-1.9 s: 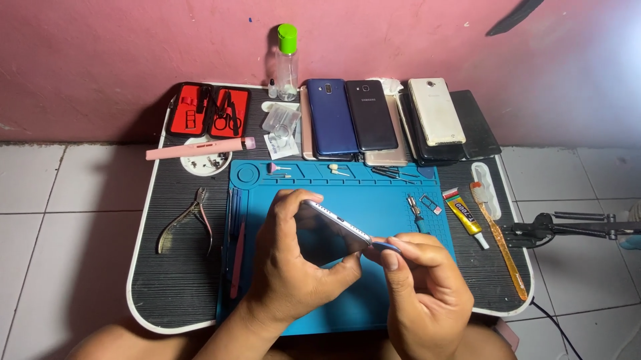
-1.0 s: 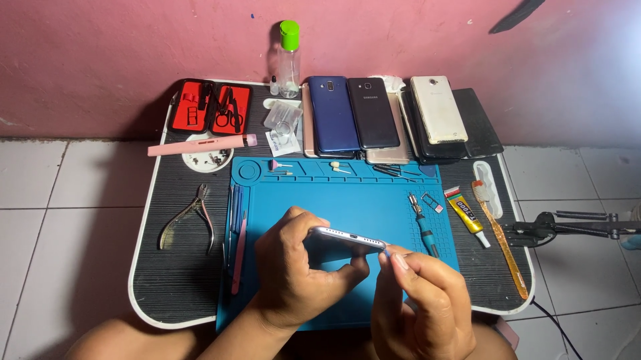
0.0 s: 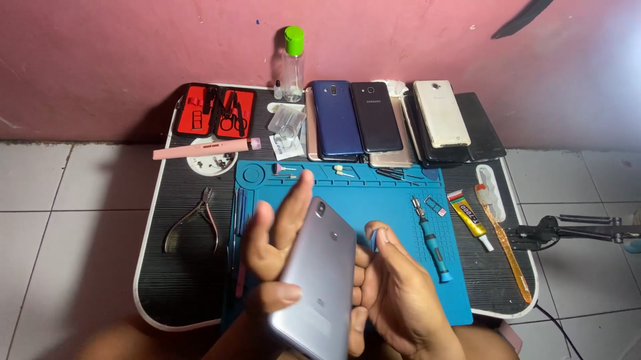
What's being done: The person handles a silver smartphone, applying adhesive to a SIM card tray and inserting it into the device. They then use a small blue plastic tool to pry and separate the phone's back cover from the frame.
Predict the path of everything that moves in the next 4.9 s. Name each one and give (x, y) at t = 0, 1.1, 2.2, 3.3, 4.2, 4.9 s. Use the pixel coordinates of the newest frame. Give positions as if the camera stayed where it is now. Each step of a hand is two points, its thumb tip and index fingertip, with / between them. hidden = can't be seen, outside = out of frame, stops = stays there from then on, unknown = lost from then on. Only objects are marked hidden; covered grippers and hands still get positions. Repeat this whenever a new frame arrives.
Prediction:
silver smartphone: (317, 280) (345, 249) (349, 258) (363, 270) (363, 260) (356, 239)
small blue plastic pry pick: (374, 240) (384, 228) (379, 234) (421, 215) hidden (414, 224)
left hand: (293, 284)/(259, 207) (358, 229)/(348, 201) (366, 238)/(352, 199) (384, 251)/(365, 207) (291, 255)/(343, 201) (385, 248)/(338, 184)
right hand: (380, 231)/(370, 237) (390, 229)/(384, 220) (385, 231)/(389, 229) (432, 213)/(436, 209) (420, 258)/(403, 251) (416, 232)/(437, 203)

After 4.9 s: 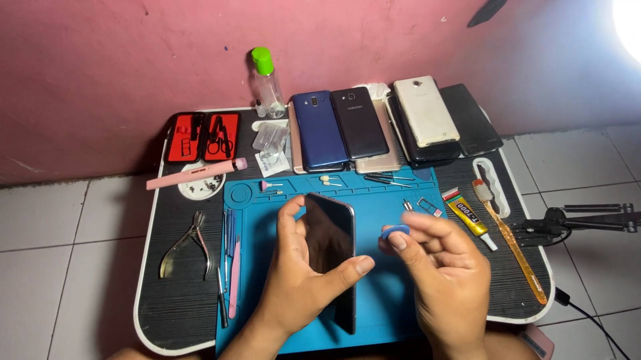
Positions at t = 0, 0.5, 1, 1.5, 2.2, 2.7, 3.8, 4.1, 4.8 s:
silver smartphone: (334, 255) (328, 254) (331, 251) (332, 248) (333, 250) (333, 256) (313, 245) (321, 252) (339, 253)
small blue plastic pry pick: (394, 233) (381, 237) (373, 237) (371, 238) (372, 234) (378, 237) (373, 248) (375, 253) (377, 252)
left hand: (362, 262)/(313, 199) (364, 262)/(309, 202) (369, 253)/(301, 199) (372, 247)/(303, 210) (378, 255)/(306, 215) (384, 260)/(307, 217) (345, 252)/(284, 202) (332, 244)/(301, 217) (323, 237)/(330, 225)
right hand: (395, 241)/(416, 209) (386, 252)/(388, 240) (374, 243)/(383, 231) (368, 243)/(375, 246) (375, 236)/(385, 239) (378, 239)/(391, 237) (373, 255)/(383, 234) (374, 257)/(385, 244) (386, 251)/(385, 246)

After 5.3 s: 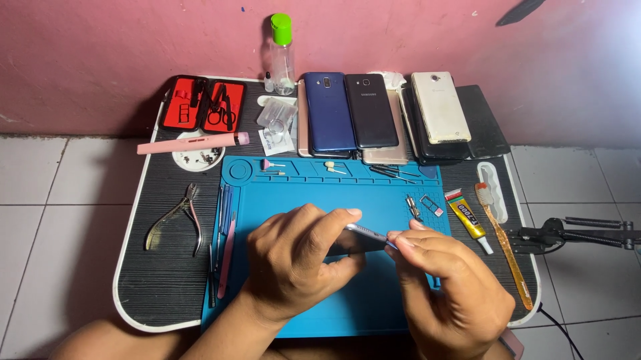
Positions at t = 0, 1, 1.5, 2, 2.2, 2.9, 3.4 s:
silver smartphone: (359, 241) (304, 205) (310, 201) (279, 221) (284, 243) (242, 250) (307, 305)
small blue plastic pry pick: (392, 245) (364, 228) (360, 229) (346, 240) (332, 236) hidden hidden
left hand: (357, 226)/(352, 212) (279, 185)/(272, 165) (296, 189)/(285, 169) (282, 200)/(260, 150) (290, 215)/(282, 171) (255, 229)/(237, 168) (304, 306)/(340, 251)
right hand: (399, 249)/(399, 246) (377, 237)/(358, 238) (345, 248)/(343, 248) (344, 251)/(346, 231) (332, 258)/(333, 243) (310, 262)/(309, 248) (343, 294)/(365, 266)

